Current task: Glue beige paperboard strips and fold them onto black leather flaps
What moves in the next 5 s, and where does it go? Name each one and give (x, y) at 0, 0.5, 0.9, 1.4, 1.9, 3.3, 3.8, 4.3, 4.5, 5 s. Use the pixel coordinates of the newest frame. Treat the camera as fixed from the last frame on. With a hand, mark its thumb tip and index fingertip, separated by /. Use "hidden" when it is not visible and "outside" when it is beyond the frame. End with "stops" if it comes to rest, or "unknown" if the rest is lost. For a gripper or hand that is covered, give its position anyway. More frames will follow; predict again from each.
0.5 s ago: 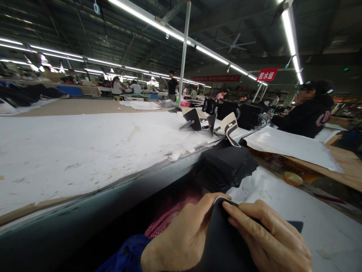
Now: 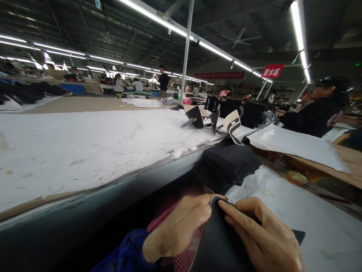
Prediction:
black leather flap with beige backing: (222, 242) (222, 242) (223, 238) (225, 241) (231, 241) (243, 223) (262, 224) (244, 225) (241, 227) (251, 226)
left hand: (213, 205)/(232, 205) (219, 205)/(226, 207) (205, 203)/(218, 203) (206, 213)/(218, 206) (204, 222)/(223, 210) (185, 192)/(192, 193) (206, 198)/(209, 204) (213, 204)/(216, 213) (213, 205)/(216, 214) (226, 205)/(227, 212)
right hand: (233, 213)/(218, 201) (229, 213)/(215, 202) (243, 211)/(244, 206) (240, 205)/(240, 202) (244, 205)/(232, 201) unknown

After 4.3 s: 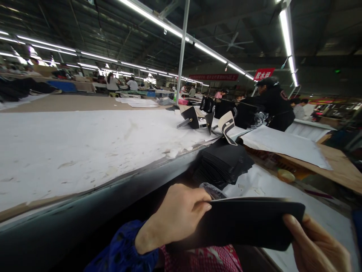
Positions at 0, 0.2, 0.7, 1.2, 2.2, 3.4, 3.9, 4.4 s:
black leather flap with beige backing: (238, 223) (235, 225) (245, 224) (243, 227) (233, 218) (247, 228) (247, 239) (196, 218)
left hand: (209, 203)/(211, 212) (209, 204)/(212, 213) (221, 204)/(221, 210) (223, 208)/(224, 212) (236, 193)/(241, 193) (249, 199)/(248, 214) (254, 210)/(239, 223) (185, 156)/(221, 176)

